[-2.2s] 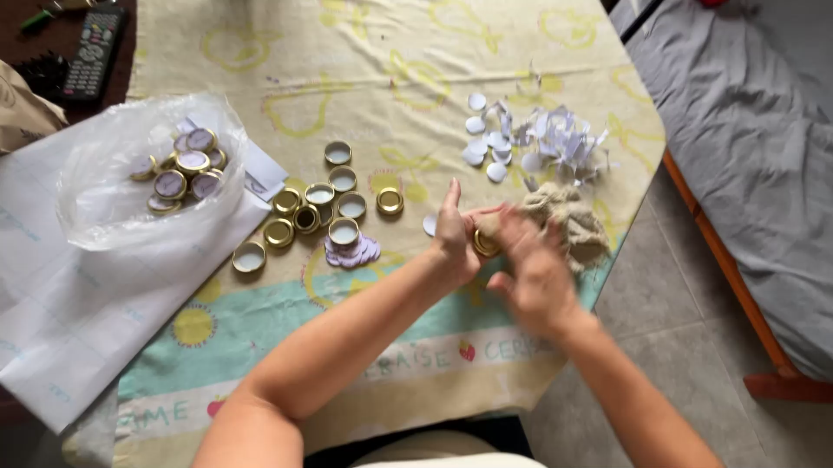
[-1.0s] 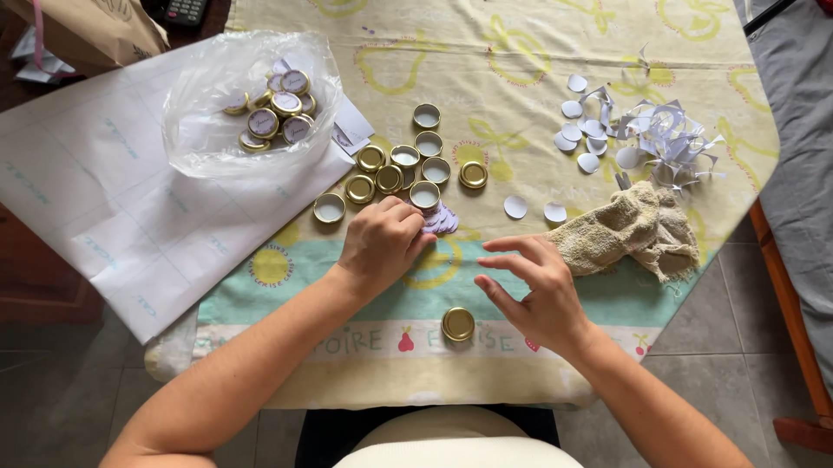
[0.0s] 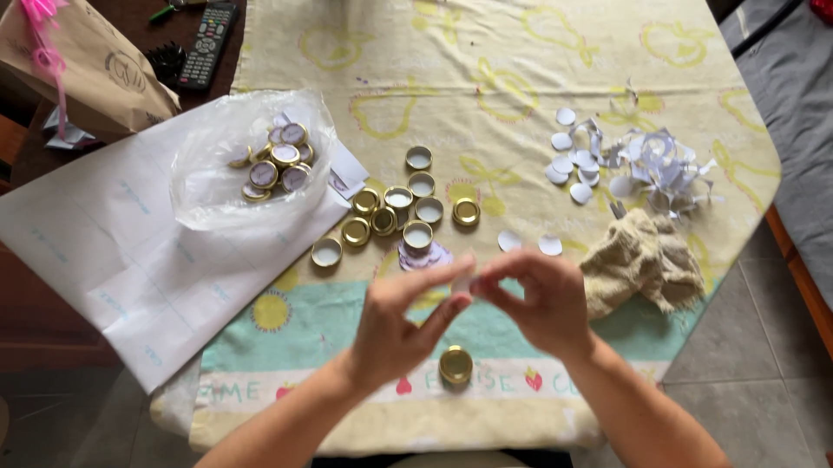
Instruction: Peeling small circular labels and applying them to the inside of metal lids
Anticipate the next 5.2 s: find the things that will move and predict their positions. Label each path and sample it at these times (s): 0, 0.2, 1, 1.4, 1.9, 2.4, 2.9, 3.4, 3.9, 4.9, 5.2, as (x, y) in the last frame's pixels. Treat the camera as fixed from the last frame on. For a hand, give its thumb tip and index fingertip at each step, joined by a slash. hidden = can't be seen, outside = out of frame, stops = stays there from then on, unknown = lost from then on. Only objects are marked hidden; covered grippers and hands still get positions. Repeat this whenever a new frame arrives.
round lilac printed label: (463, 282) (466, 297) stops
left hand: (466, 296)/(472, 268) (451, 312)/(464, 287) (452, 322)/(459, 295) stops
right hand: (472, 290)/(477, 276) (470, 310)/(475, 298) (480, 314)/(473, 304) stops

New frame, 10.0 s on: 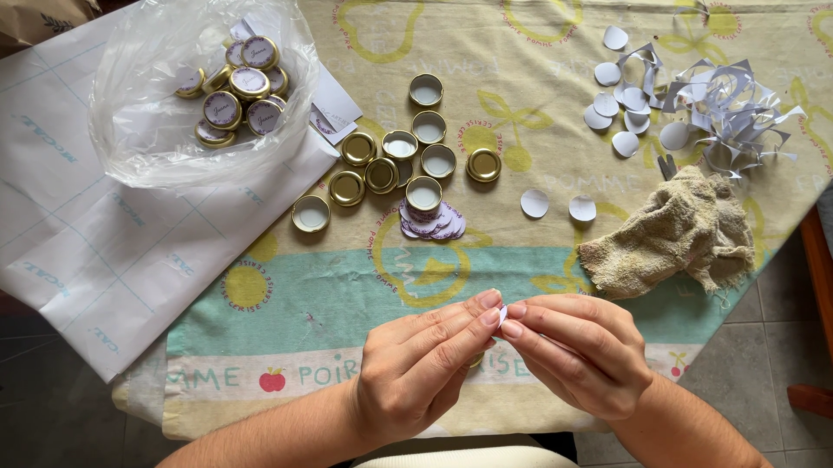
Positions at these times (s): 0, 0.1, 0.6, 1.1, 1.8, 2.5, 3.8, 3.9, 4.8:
round lilac printed label: (501, 316) (501, 316) (502, 315) (502, 314) (502, 313) (501, 312) (499, 306) (500, 306) (483, 301)
left hand: (472, 349)/(494, 318) (474, 347)/(492, 317) (472, 347)/(494, 317) (471, 347)/(495, 317) (470, 346)/(494, 315) (469, 342)/(493, 312) (471, 341)/(491, 307) (466, 340)/(491, 306) (476, 305)/(478, 305)
right hand: (511, 335)/(509, 322) (509, 337)/(509, 324) (511, 335)/(508, 325) (513, 337)/(506, 323) (513, 338)/(507, 324) (512, 336)/(507, 323) (508, 325)/(502, 314) (508, 325)/(501, 313) (514, 324)/(488, 304)

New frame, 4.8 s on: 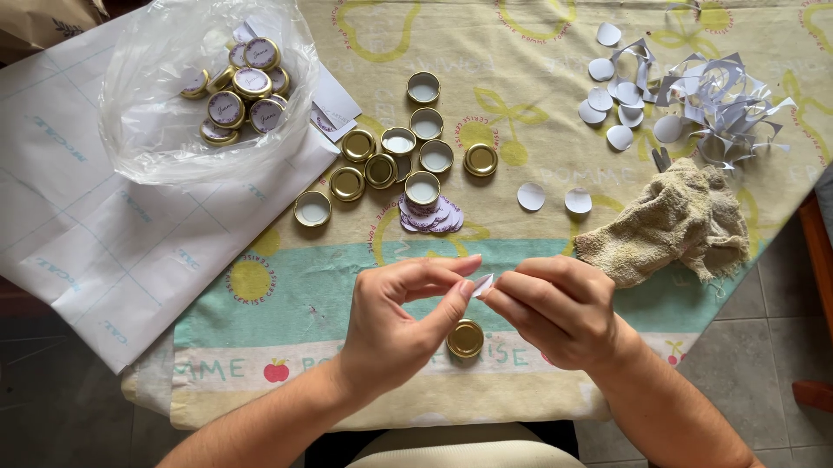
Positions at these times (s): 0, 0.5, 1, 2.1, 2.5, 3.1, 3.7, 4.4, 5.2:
round lilac printed label: (479, 286) (456, 254) (456, 257) (464, 341) stops
white round backing paper: (485, 285) (610, 154) (597, 177) stops
left hand: (473, 290)/(474, 290) (440, 243)/(444, 244) (441, 248)/(442, 251) (465, 365)/(451, 341) (466, 364)/(454, 356) (465, 362)/(455, 358) (465, 363)/(455, 359) (468, 367)/(448, 306) (468, 367)/(443, 301)
right hand: (509, 306)/(484, 289) (629, 165)/(668, 137) (470, 277)/(464, 282) (478, 330)/(480, 328) (477, 330)/(480, 328) (477, 331)/(480, 329) (481, 330)/(486, 325) (496, 381)/(471, 353) (469, 399)/(463, 350)

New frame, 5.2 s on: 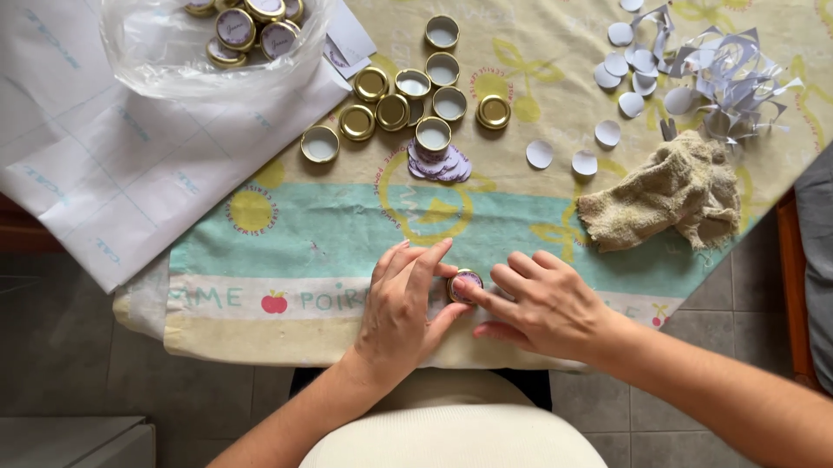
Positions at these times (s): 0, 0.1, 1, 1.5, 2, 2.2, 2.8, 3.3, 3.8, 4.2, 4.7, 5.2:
right hand: (469, 333)/(465, 289) (467, 331)/(468, 289) (491, 316)/(472, 285) (489, 303)/(475, 278) (485, 290)/(466, 276) (494, 286)/(477, 271) (507, 307)/(487, 276) (493, 317)/(468, 290) (489, 291)/(461, 278) (489, 293)/(462, 274) (496, 301)/(471, 281) (497, 294)/(479, 298)

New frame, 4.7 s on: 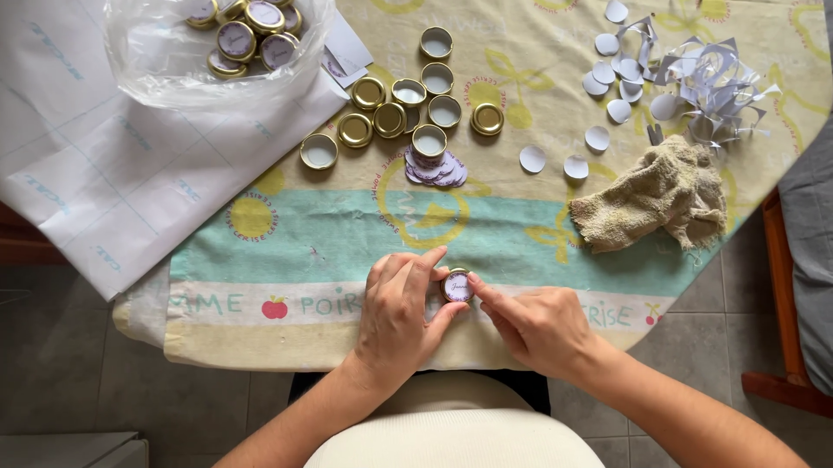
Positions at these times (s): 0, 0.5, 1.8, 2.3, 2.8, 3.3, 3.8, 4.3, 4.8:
gold metal lid: (458, 286) (458, 286) (460, 291) (458, 301) (463, 313) (464, 315) (464, 318) (464, 319) (469, 311)
round lilac printed label: (457, 287) (458, 287) (460, 292) (457, 302) (462, 311) (462, 313) (463, 316) (462, 317) (470, 312)
left hand: (464, 305)/(444, 249) (464, 306)/(445, 250) (461, 301)/(441, 271) (474, 336)/(469, 273) (476, 318)/(467, 290) (478, 320)/(468, 293) (481, 323)/(468, 296) (479, 325)/(467, 297) (487, 327)/(474, 282)
right hand: (491, 302)/(467, 284) (493, 296)/(475, 300) (467, 305)/(462, 268) (485, 313)/(471, 288) (485, 321)/(480, 301) (485, 322)/(480, 304) (484, 324)/(480, 306) (485, 326)/(480, 306) (492, 309)/(484, 292)

